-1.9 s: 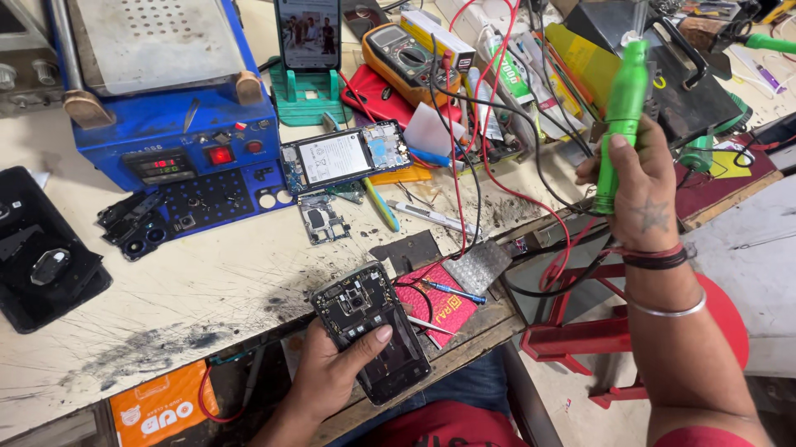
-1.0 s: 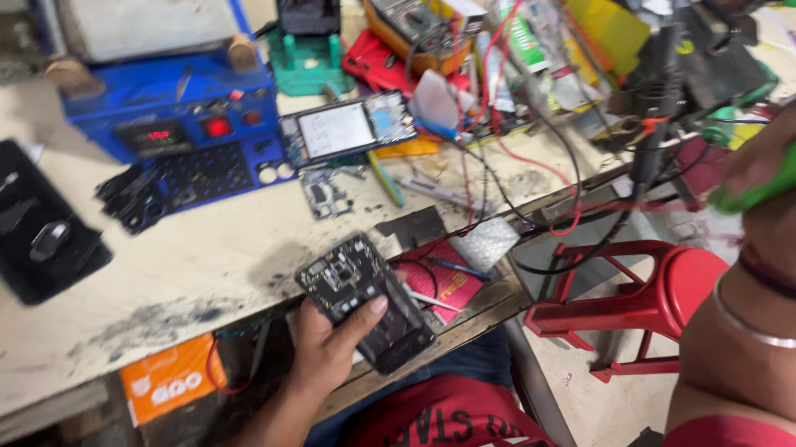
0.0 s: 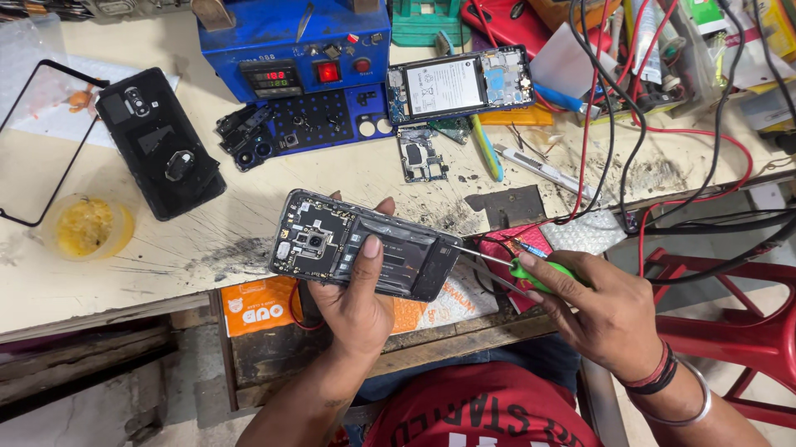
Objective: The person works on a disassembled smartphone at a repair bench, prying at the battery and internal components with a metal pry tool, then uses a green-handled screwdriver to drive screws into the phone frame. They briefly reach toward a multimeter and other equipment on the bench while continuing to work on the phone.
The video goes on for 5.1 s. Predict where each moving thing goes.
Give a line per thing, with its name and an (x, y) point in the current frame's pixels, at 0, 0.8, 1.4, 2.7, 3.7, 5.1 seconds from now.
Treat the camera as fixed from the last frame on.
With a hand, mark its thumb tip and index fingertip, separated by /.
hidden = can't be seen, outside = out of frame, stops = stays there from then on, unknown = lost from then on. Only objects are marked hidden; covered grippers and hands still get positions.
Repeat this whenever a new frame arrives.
opened black smartphone with exposed circuit board: (364, 246) (364, 250) (366, 250) (372, 250) (383, 253) (384, 252)
left hand: (374, 245)/(337, 202) (372, 248)/(335, 206) (376, 252)/(343, 211) (380, 250)/(353, 207) (390, 253)/(366, 211) (392, 252)/(367, 208)

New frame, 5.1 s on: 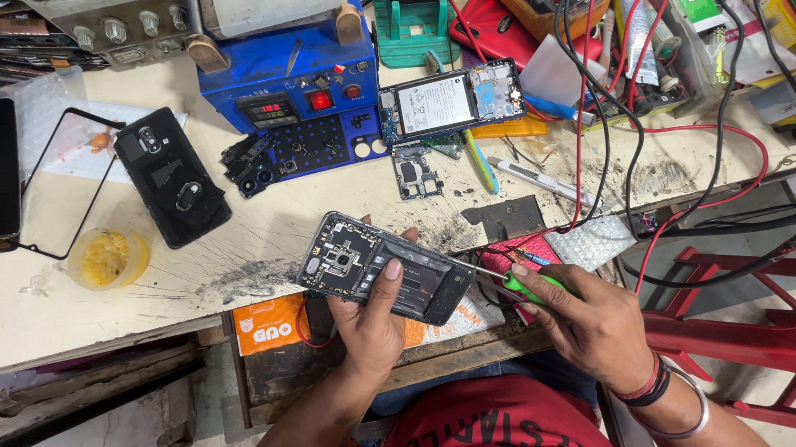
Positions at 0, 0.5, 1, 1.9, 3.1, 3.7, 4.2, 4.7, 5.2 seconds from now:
opened black smartphone with exposed circuit board: (386, 268) (387, 269) (390, 270) (397, 271) (401, 270) (410, 274) (414, 277) stops
left hand: (394, 268)/(367, 226) (396, 268)/(370, 227) (397, 270)/(371, 228) (404, 270)/(383, 226) (409, 267)/(389, 224) (418, 270)/(409, 228) (423, 274)/(414, 230) (425, 278)/(416, 234) (430, 281)/(423, 239)
right hand: (534, 310)/(517, 268) (530, 308)/(515, 266) (523, 308)/(512, 264) (517, 305)/(508, 262) (512, 313)/(504, 270) (521, 306)/(510, 265) (524, 304)/(511, 262) (518, 302)/(509, 260) (517, 300)/(507, 258)

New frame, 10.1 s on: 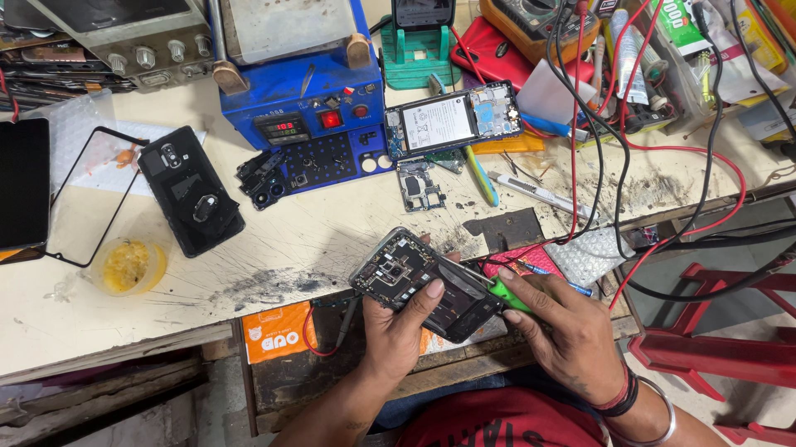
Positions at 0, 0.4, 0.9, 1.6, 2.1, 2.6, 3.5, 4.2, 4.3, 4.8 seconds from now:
opened black smartphone with exposed circuit board: (424, 286) (424, 286) (427, 288) (430, 290) (435, 293) (437, 295) (439, 298) (440, 298) (441, 299) (434, 294)
green-handled screwdriver: (516, 298) (516, 298) (517, 295) (515, 299) (519, 296) (520, 294) (518, 285) (515, 279) (515, 279) (520, 289)
left hand: (437, 286)/(426, 243) (437, 287)/(426, 245) (441, 288)/(431, 249) (444, 291)/(436, 248) (447, 294)/(441, 254) (447, 297)/(444, 253) (451, 298)/(460, 275) (453, 298)/(454, 262) (453, 299)/(453, 262) (445, 295)/(445, 253)
right hand: (507, 315)/(502, 273) (507, 314)/(503, 271) (509, 312)/(504, 270) (505, 315)/(502, 272) (511, 313)/(507, 269) (511, 311)/(507, 265) (508, 305)/(503, 258) (505, 298)/(501, 252) (506, 299)/(501, 251) (510, 307)/(505, 261)

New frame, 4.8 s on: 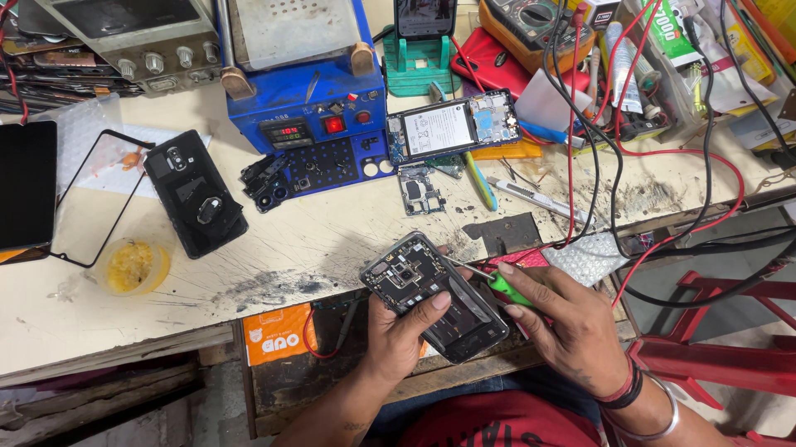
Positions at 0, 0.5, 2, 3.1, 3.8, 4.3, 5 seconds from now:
opened black smartphone with exposed circuit board: (434, 297) (432, 296) (440, 303) (451, 325) (458, 333) (460, 337) (462, 338)
green-handled screwdriver: (519, 293) (523, 297) (520, 285) (571, 277) (586, 280) stops
left hand: (444, 298)/(444, 257) (444, 297)/(442, 253) (453, 302)/(461, 276) (466, 324)/(479, 298) (471, 333)/(484, 319) (471, 338)/(480, 329) (473, 341)/(484, 327)
right hand: (509, 311)/(504, 265) (512, 315)/(508, 270) (514, 302)/(506, 259) (557, 297)/(546, 260) (576, 300)/(557, 265) (583, 302)/(556, 269) (580, 303)/(552, 269)

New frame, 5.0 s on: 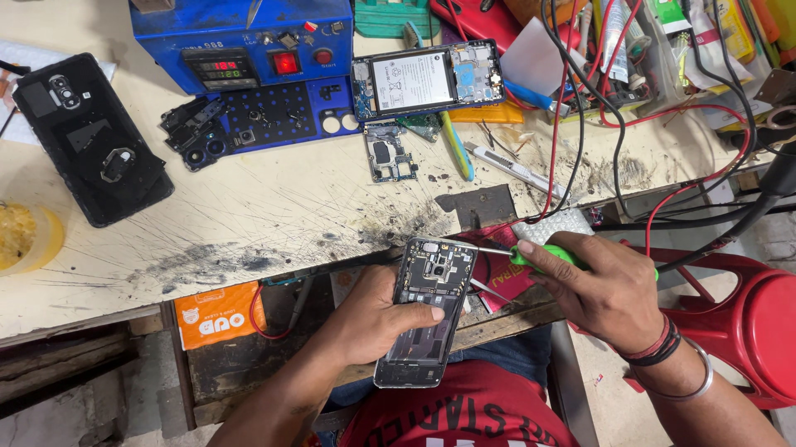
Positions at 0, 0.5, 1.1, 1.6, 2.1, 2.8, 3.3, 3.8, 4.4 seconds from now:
left hand: (437, 316)/(447, 301) (438, 317)/(447, 302) (438, 322)/(440, 303) (442, 327)/(441, 308) (441, 331)/(442, 308) (438, 326)/(441, 307) (437, 324)/(441, 302) stops

